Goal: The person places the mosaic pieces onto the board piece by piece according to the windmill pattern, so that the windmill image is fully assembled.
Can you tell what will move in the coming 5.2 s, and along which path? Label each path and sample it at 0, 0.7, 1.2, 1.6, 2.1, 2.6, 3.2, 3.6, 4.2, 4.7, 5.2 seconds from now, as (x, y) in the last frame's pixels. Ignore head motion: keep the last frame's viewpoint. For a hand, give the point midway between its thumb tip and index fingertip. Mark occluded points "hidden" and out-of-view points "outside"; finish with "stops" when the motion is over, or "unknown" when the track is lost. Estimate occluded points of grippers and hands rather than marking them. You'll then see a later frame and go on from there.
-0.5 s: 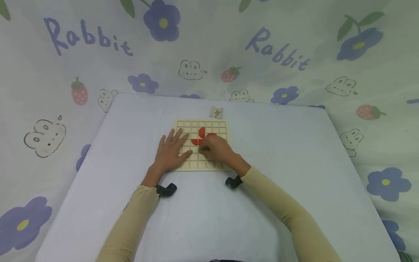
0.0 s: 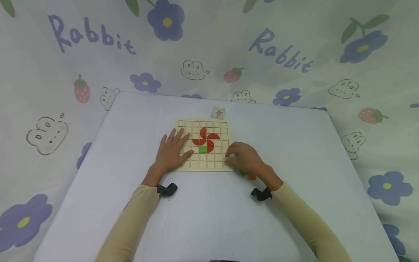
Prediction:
orange square tile: (252, 177) (253, 175) (241, 168) (211, 158) hidden hidden (202, 156) stops
green square tile: (243, 172) (243, 172) (243, 172) (243, 172) (243, 172) (243, 172) (243, 172) (243, 172) (242, 170) (214, 166) (201, 163)
right hand: (222, 162) (248, 177) (236, 169) (206, 160) (196, 158) (196, 160) (211, 159) (235, 170) (238, 174) (211, 168) (196, 166)

